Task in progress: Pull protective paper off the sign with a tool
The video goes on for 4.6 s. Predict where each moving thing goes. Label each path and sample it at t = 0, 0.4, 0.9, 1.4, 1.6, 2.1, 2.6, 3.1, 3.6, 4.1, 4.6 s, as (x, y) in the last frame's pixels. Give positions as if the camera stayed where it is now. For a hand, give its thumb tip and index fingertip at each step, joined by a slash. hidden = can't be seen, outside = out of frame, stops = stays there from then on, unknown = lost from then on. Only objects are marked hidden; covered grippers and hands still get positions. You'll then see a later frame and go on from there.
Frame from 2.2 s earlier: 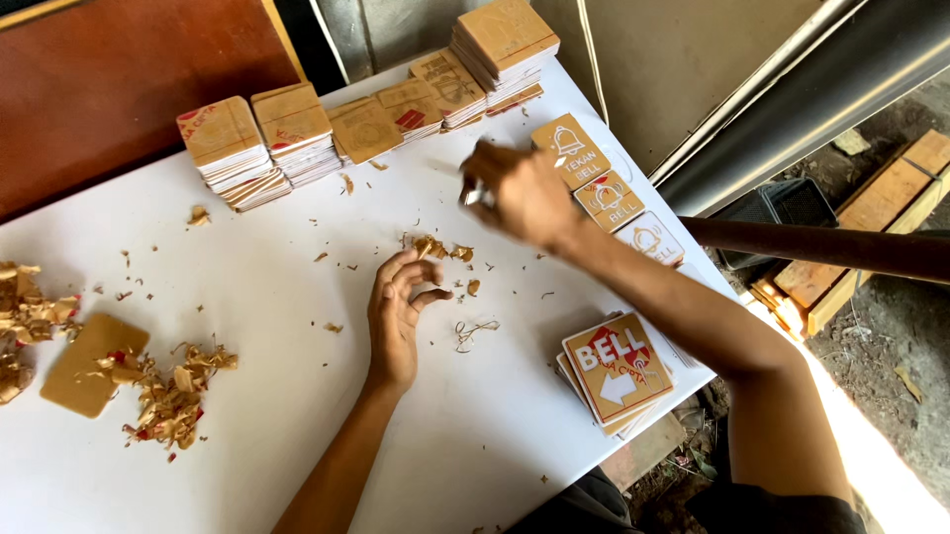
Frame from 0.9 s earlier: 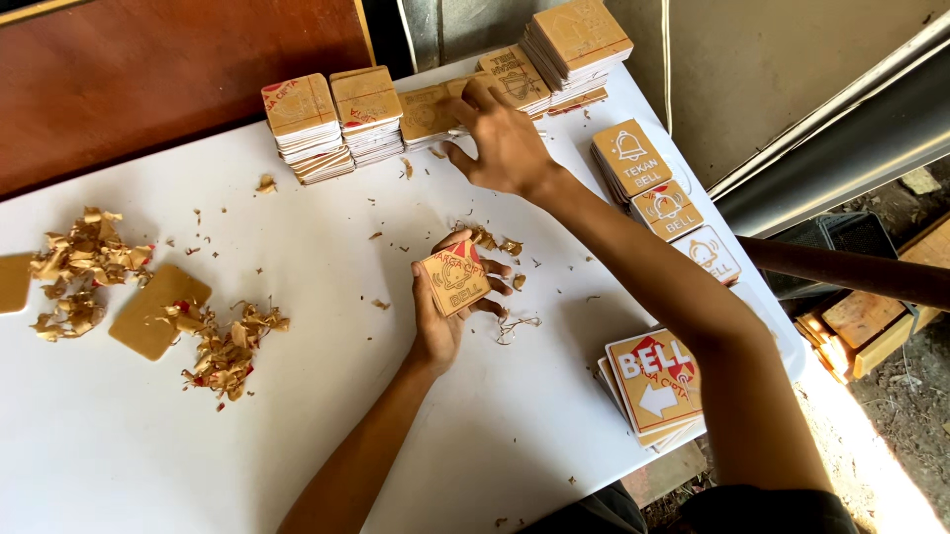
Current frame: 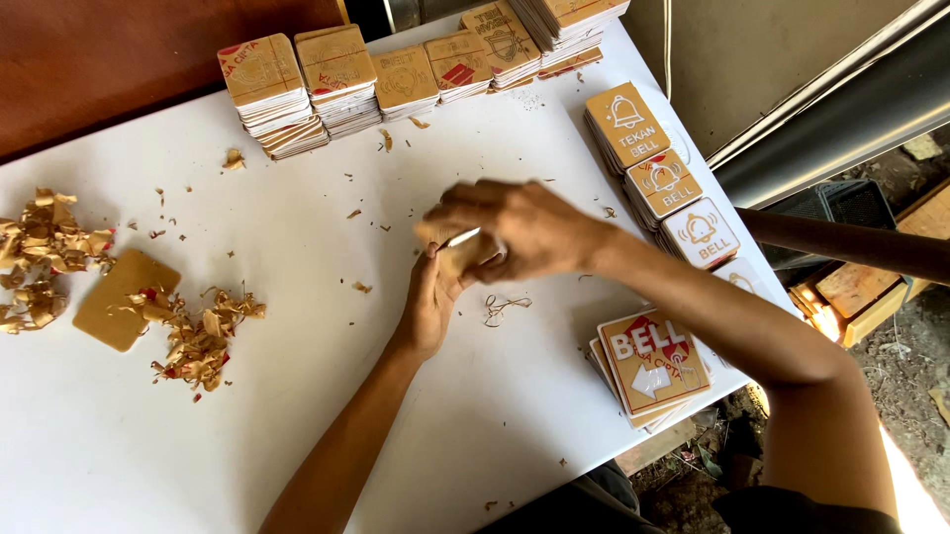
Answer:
small brown paper-covered sign with red print: (454, 246) (470, 60) (449, 64) stops
square BELL sign with arrow: (583, 7) (583, 7) (583, 7) (583, 7) outside (401, 121) (392, 245) (418, 263) (435, 255) (459, 265) (444, 254)
small metal peeling tool: (463, 237) (486, 54) outside outside outside (458, 90) (445, 217) (474, 214) (498, 212) (520, 211) hidden
left hand: (429, 243)/(459, 207) (427, 245)/(458, 207) (432, 242)/(475, 222) (436, 246)/(481, 232) (440, 250)/(482, 235) (413, 256)/(437, 198) (417, 240)/(423, 218) (365, 242)/(434, 199) (380, 251)/(426, 194) (401, 267)/(456, 223) (380, 241)/(434, 199)
right hand: (460, 283)/(422, 220) (485, 98)/(475, 48) outside (543, 5)/outside outside (452, 161)/(458, 88) (458, 233)/(463, 226) (481, 275)/(446, 269) (476, 265)/(470, 235) (493, 243)/(498, 192) (480, 244)/(461, 230)

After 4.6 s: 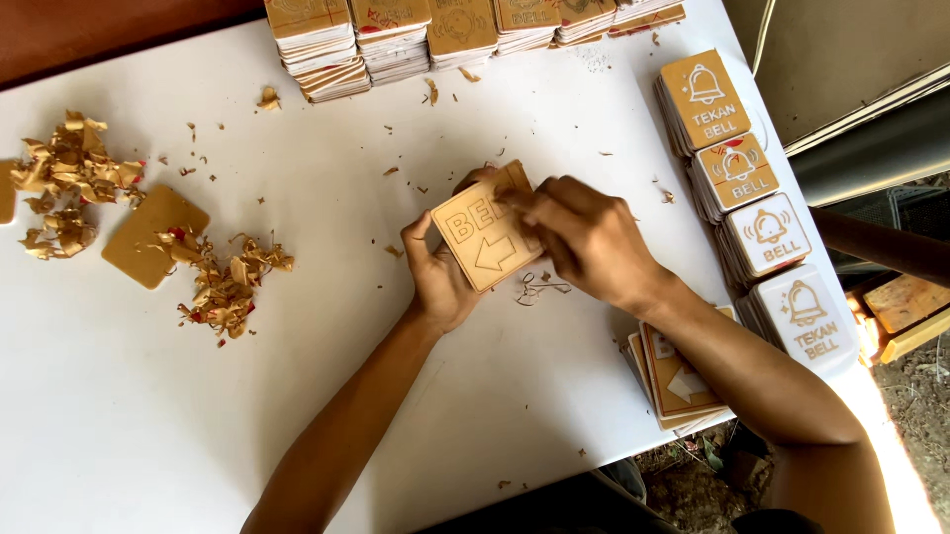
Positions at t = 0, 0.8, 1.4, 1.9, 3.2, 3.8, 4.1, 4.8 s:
small metal peeling tool: hidden hidden hidden (534, 186) (519, 233) (497, 251) (507, 269) (505, 256)
left hand: (418, 202)/(479, 161) (419, 210)/(466, 164) (414, 202)/(466, 159) (416, 218)/(464, 169) (408, 205)/(469, 166) (428, 225)/(464, 171) (420, 219)/(469, 168) (423, 225)/(458, 172)
right hand: (528, 218)/(509, 200) (502, 262)/(480, 256) (494, 254)/(465, 243) (545, 201)/(522, 164) (513, 241)/(489, 199) (504, 263)/(475, 239) (500, 264)/(462, 249) (504, 265)/(478, 230)

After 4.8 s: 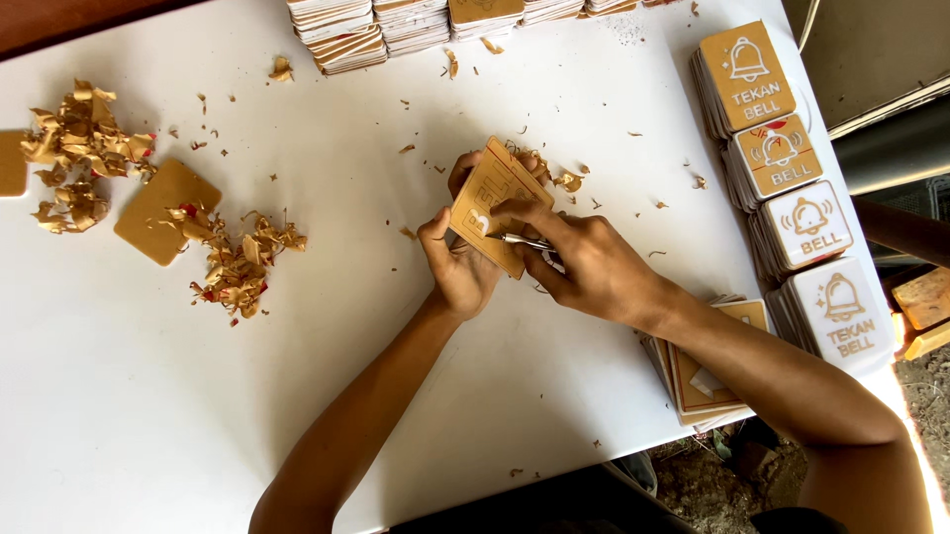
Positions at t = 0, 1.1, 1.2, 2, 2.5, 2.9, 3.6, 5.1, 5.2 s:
square BELL sign with arrow: (500, 205) (502, 210) (498, 207) (498, 202) (499, 206) (497, 204) (505, 211) (519, 227) (518, 232)
small metal peeling tool: (525, 242) (556, 231) (557, 189) hidden hidden hidden (546, 187) (561, 210) (562, 210)
left hand: (440, 207)/(478, 151) (446, 209)/(488, 155) (437, 204)/(479, 146) (430, 193)/(486, 138) (429, 198)/(477, 143) (435, 202)/(479, 144) (442, 199)/(485, 155) (463, 240)/(500, 200) (487, 248)/(520, 219)
right hand: (523, 251)/(498, 214) (535, 228)/(503, 206) (553, 200)/(523, 170) (535, 225)/(507, 215) (532, 228)/(507, 223) (528, 227)/(507, 222) (547, 205)/(529, 173) (526, 220)/(534, 181) (533, 222)/(538, 185)

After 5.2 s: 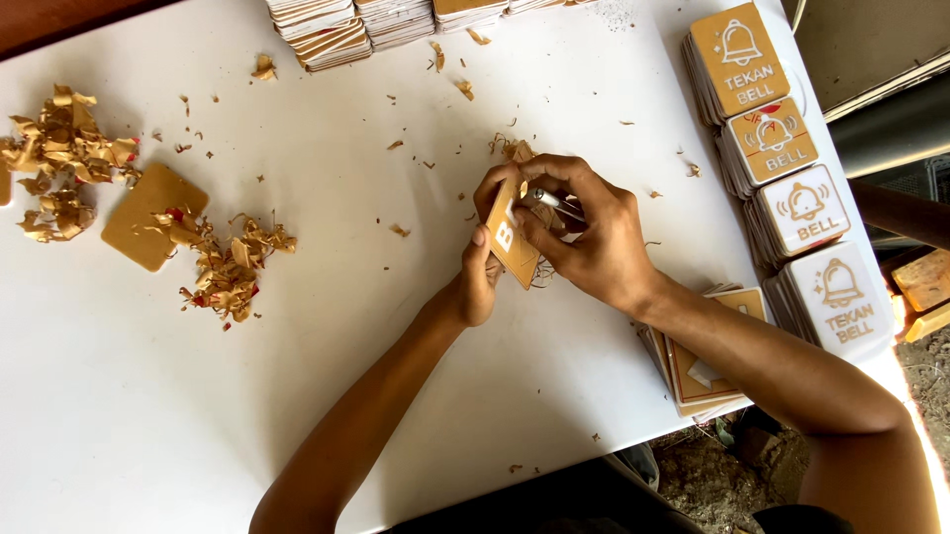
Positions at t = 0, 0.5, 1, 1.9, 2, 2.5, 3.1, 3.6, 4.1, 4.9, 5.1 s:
square BELL sign with arrow: (511, 225) (509, 216) (519, 233) (483, 200) stops
small metal peeling tool: (552, 202) (553, 197) (554, 210) (523, 198) (522, 198) (516, 194) hidden hidden (579, 143) hidden hidden
left hand: (480, 242)/(513, 212) (474, 225)/(509, 189) (510, 239)/(536, 170) (409, 188)/(466, 133) (409, 192)/(461, 136) (410, 195)/(467, 140) (416, 195)/(467, 137) (420, 200)/(469, 143) (407, 194)/(468, 138) (415, 196)/(469, 137) (417, 195)/(469, 139)
right hand: (523, 215)/(527, 176) (531, 225)/(539, 163) (528, 225)/(532, 181) (530, 205)/(506, 188) (544, 204)/(499, 162) (537, 203)/(511, 193) (531, 212)/(510, 202) (530, 209)/(504, 188) (585, 156)/(561, 121) (546, 197)/(519, 182) (547, 196)/(520, 181)

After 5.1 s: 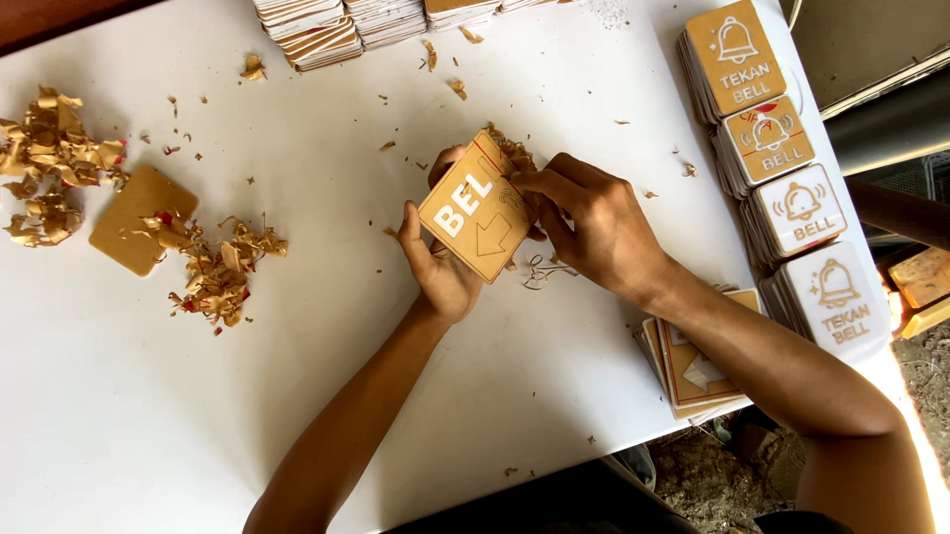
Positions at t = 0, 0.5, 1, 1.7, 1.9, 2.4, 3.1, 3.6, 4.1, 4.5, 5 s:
square BELL sign with arrow: (479, 206) (479, 205) (479, 204) (482, 210) (467, 205) (458, 199) (448, 196) (443, 198) (450, 204) (441, 203) (442, 204)
left hand: (409, 199)/(461, 141) (404, 195)/(463, 136) (405, 197)/(461, 137) (400, 198)/(448, 142) (390, 195)/(449, 146) (381, 192)/(438, 141) (368, 198)/(422, 149) (365, 201)/(425, 152) (374, 199)/(442, 152) (359, 205)/(418, 156) (363, 206)/(423, 158)
right hand: (541, 199)/(514, 184) (542, 199)/(517, 186) (534, 199)/(513, 187) (559, 171)/(538, 145) (601, 137)/(586, 78) (536, 232)/(493, 220) (525, 247)/(488, 231) (514, 247)/(482, 232) (515, 248)/(487, 232) (521, 251)/(483, 235) (513, 249)/(477, 242)

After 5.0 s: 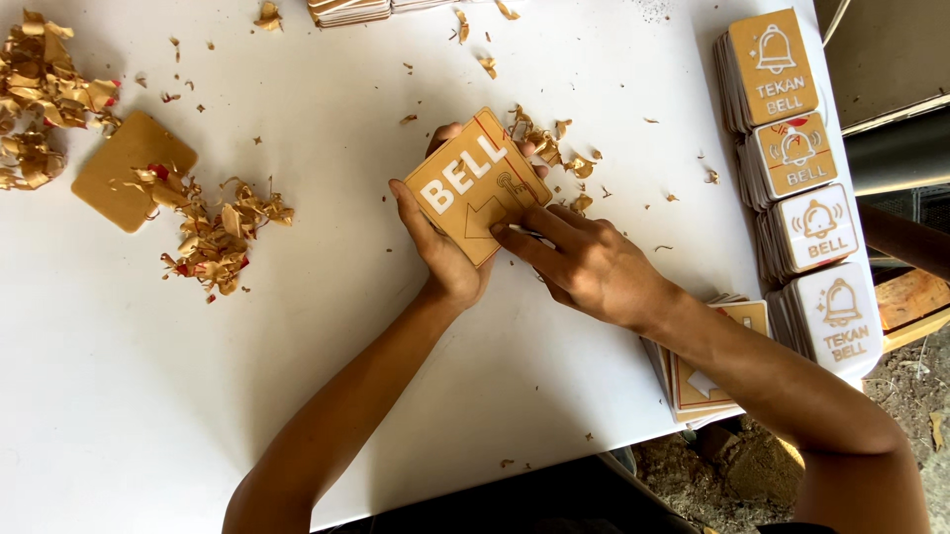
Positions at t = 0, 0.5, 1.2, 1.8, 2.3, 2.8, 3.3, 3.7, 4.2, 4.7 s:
square BELL sign with arrow: (477, 187) (473, 187) (477, 186) (475, 185) (470, 182) (467, 182) (465, 182) (471, 184) (474, 184) (496, 195)
arrow-shaped piece of brown protective paper: hidden hidden (488, 221) (624, 96) (595, 87) stops
left hand: (393, 180)/(462, 135) (389, 185)/(458, 139) (384, 187)/(454, 119) (387, 186)/(454, 131) (381, 183)/(441, 129) (373, 188)/(436, 118) (371, 187)/(429, 122) (380, 187)/(439, 121) (385, 182)/(446, 120) (408, 186)/(473, 130)
right hand: (536, 240)/(501, 230) (523, 249)/(497, 232) (524, 238)/(494, 231) (624, 144)/(642, 78) (565, 209)/(537, 199) (571, 216)/(539, 205) (567, 218)/(534, 208) (567, 220)/(533, 201) (575, 212)/(544, 190) (615, 172)/(585, 143)

